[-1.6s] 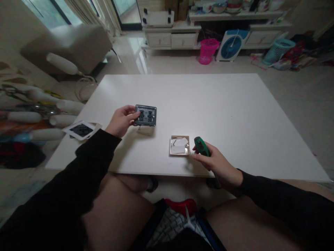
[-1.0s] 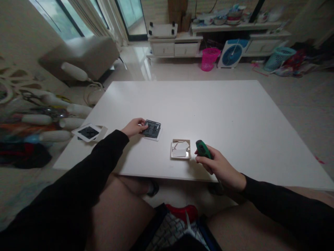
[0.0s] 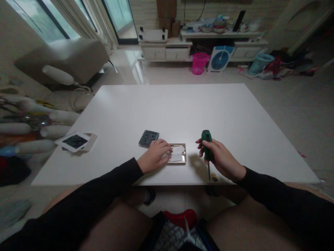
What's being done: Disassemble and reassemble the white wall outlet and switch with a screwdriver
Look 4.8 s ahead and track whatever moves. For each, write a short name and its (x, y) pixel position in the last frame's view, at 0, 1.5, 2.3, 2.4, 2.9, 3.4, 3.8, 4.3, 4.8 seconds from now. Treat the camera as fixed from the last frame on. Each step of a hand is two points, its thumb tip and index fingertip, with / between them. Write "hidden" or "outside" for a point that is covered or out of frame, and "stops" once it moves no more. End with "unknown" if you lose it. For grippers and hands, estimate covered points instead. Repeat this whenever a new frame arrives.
cream square mounting box: (177, 153) (178, 154) (178, 154) (178, 154) (178, 154) (178, 154) (179, 154) (179, 163) (180, 163)
white switch rocker cover: (176, 153) (154, 125) (143, 136) (142, 140) (140, 145) stops
left hand: (171, 157)/(173, 155) (152, 127)/(153, 125) (145, 137)/(145, 134) (145, 139)/(145, 134) (139, 144)/(142, 135) (169, 152)/(170, 150) (171, 164)/(171, 159) (168, 170)/(167, 166) (173, 158)/(178, 155)
right hand: (200, 141)/(196, 143) (204, 141)/(202, 144) (205, 141)/(202, 144) (205, 141)/(202, 144) (205, 141)/(202, 144) (204, 139)/(201, 141) (205, 141)/(203, 142) (204, 142)/(203, 143) (202, 143)/(203, 144)

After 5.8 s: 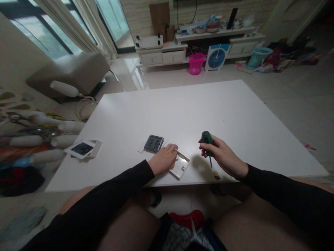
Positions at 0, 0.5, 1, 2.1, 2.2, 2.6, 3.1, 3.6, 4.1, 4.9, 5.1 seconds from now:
dark gray socket module: (153, 144) (153, 144) (153, 144) (153, 144) (153, 144) (154, 144) (154, 144) (137, 130) (138, 132) (140, 127) (150, 125)
cream square mounting box: (180, 165) (177, 164) (177, 164) (173, 159) stops
left hand: (174, 160)/(175, 158) (167, 143)/(168, 144) (168, 144)/(167, 144) (167, 161)/(166, 162) (167, 160)/(167, 161) (154, 148)/(157, 139) (153, 151)/(158, 138) (144, 136)/(135, 128) (142, 139)/(136, 130) (143, 135)/(137, 121) (153, 134)/(148, 120)

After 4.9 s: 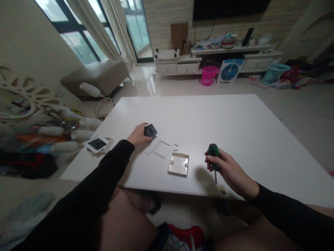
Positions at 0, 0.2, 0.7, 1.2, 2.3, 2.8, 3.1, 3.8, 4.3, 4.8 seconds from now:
dark gray socket module: (150, 130) (161, 130) (170, 134) stops
green-handled screwdriver: (214, 160) (220, 162) (227, 163) (217, 159) (206, 151) (203, 152) stops
white switch rocker cover: (152, 147) hidden hidden hidden (151, 146) (152, 145) (151, 142) (153, 140) (153, 142) (154, 143)
left hand: (152, 138)/(149, 125) (162, 138)/(159, 124) (171, 141)/(169, 130) (165, 143)/(167, 140) (150, 146)/(150, 141) (154, 149)/(151, 145) (150, 147)/(147, 145) (147, 142)/(148, 136) (149, 149)/(156, 137) (152, 147)/(158, 138)
right hand: (206, 156)/(205, 156) (210, 156)/(208, 156) (214, 156)/(212, 155) (211, 153)/(210, 153) (207, 152)/(204, 150) (204, 154)/(200, 150) (203, 154)/(199, 150) (201, 155)/(200, 153) stops

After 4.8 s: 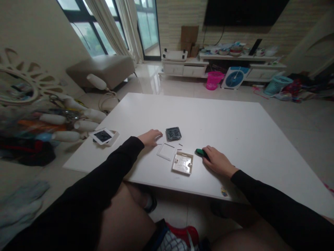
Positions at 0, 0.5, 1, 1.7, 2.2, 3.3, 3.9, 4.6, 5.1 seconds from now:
dark gray socket module: (173, 133) (173, 133) (174, 134) (180, 143) (174, 152) (178, 164) (185, 176) (192, 164) (197, 160)
left hand: (156, 145)/(162, 137) (157, 145)/(164, 133) (173, 142)/(174, 132) (179, 138)/(178, 141) (176, 138)/(176, 149) (178, 145)/(189, 156) (184, 153)/(196, 167) (187, 151)/(187, 155) (176, 172)/(183, 155)
right hand: (204, 157)/(203, 155) (204, 158)/(203, 155) (204, 158)/(203, 156) (204, 157)/(201, 154) (204, 157)/(200, 152) (198, 160)/(196, 150) (189, 186)/(185, 162) (196, 179)/(193, 155) (200, 170)/(198, 156)

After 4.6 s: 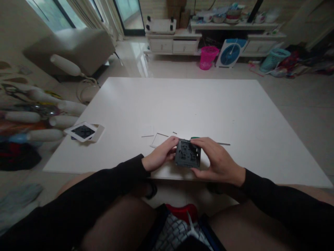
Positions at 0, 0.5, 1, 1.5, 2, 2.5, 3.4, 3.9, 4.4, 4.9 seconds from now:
dark gray socket module: (188, 154) (193, 148) (190, 155) (197, 145) (215, 126) (206, 135) (195, 158) (180, 153) (183, 150) (185, 160)
cream square mounting box: (178, 152) (177, 152) (179, 156) (185, 158) (186, 158) (186, 157) (191, 157) (194, 157) stops
left hand: (181, 139)/(181, 144) (171, 162)/(178, 144) (178, 169)/(184, 147) (180, 168)/(184, 144) (177, 169)/(185, 144) (178, 169)/(184, 144) (186, 160)/(193, 148) (183, 158)/(186, 147) (185, 153)/(184, 143) (186, 153)/(186, 151)
right hand: (192, 168)/(189, 143) (196, 157)/(194, 143) (194, 164)/(191, 151) (200, 155)/(197, 142) (214, 137)/(219, 122) (208, 148)/(212, 127) (201, 173)/(199, 145) (197, 158)/(200, 144) (198, 156)/(197, 148) (191, 160)/(192, 154)

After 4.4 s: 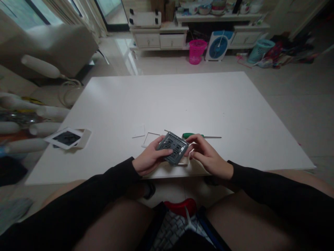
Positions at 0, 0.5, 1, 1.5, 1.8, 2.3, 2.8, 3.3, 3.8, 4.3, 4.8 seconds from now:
dark gray socket module: (173, 148) (176, 158) (179, 161) (178, 156) (180, 156) (181, 153) (179, 154) stops
cream square mounting box: (182, 160) (182, 160) (182, 160) (178, 157) (176, 155) (174, 153) (178, 158) stops
left hand: (175, 151)/(174, 140) (177, 151)/(177, 149) (180, 167)/(181, 149) (178, 162)/(180, 147) (178, 167)/(181, 148) (170, 164)/(173, 142) (171, 165)/(176, 144) stops
right hand: (188, 153)/(187, 145) (182, 157)/(183, 151) (182, 158)/(186, 153) (181, 167)/(181, 145) (184, 169)/(178, 146) (185, 164)/(182, 150) (181, 165)/(178, 149) stops

